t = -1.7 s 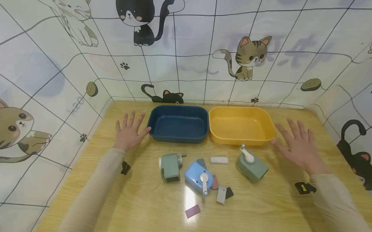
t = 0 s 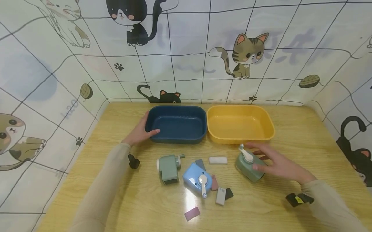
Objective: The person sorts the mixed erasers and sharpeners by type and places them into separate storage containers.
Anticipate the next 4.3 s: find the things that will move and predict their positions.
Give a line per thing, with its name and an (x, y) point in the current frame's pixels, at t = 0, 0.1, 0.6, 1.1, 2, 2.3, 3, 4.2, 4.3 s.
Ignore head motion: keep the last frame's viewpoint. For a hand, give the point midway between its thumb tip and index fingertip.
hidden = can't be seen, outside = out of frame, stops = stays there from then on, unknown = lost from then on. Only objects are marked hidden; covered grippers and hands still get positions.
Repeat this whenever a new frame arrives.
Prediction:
right hand: (251, 155) (251, 156) (250, 161) stops

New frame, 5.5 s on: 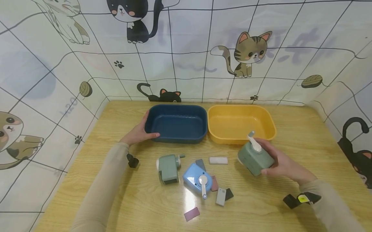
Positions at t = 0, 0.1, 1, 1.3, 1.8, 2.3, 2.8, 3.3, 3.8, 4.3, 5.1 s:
green crank pencil sharpener: (256, 157) (256, 156) (254, 143) (254, 139) (254, 130) (255, 126) (255, 125) (255, 122) (253, 120) (254, 122) (256, 124)
right hand: (260, 154) (260, 153) (255, 140) (254, 136) (255, 126) (257, 120) (256, 117) (255, 113) (254, 113) (253, 115) (254, 117)

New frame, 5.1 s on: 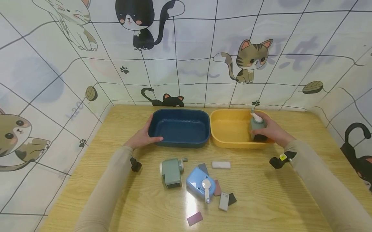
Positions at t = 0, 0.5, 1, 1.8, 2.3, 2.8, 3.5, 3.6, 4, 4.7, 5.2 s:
right hand: (256, 122) (259, 123) (261, 125) (262, 121) (258, 123) (245, 137) (226, 158) (224, 161) (214, 174) (206, 182) (202, 182)

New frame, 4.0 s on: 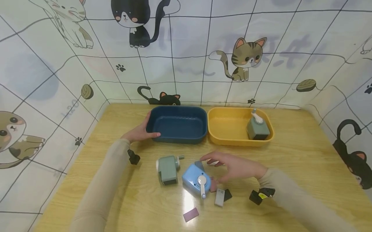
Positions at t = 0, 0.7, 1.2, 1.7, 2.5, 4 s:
blue crank pencil sharpener: (196, 180) (196, 180) (197, 181) (197, 181) (202, 175) (212, 162)
right hand: (210, 170) (202, 178) (198, 179) (198, 181) (203, 174) (213, 160)

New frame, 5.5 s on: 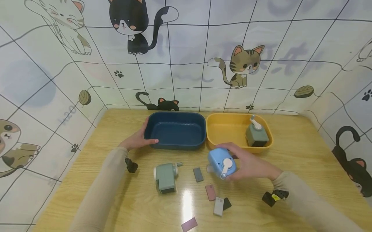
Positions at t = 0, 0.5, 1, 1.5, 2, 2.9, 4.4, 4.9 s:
blue crank pencil sharpener: (222, 162) (226, 161) (229, 158) (231, 156) (234, 149) (239, 142) (244, 132) (244, 133)
right hand: (223, 163) (227, 161) (230, 159) (233, 156) (236, 149) (242, 139) (247, 130) (246, 132)

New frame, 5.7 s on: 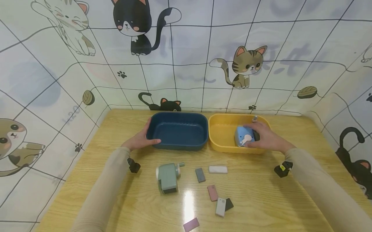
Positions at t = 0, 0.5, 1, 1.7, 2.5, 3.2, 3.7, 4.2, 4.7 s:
right hand: (247, 136) (248, 136) (250, 135) (247, 135) (234, 143) (222, 155) (213, 160) (207, 164) (204, 169)

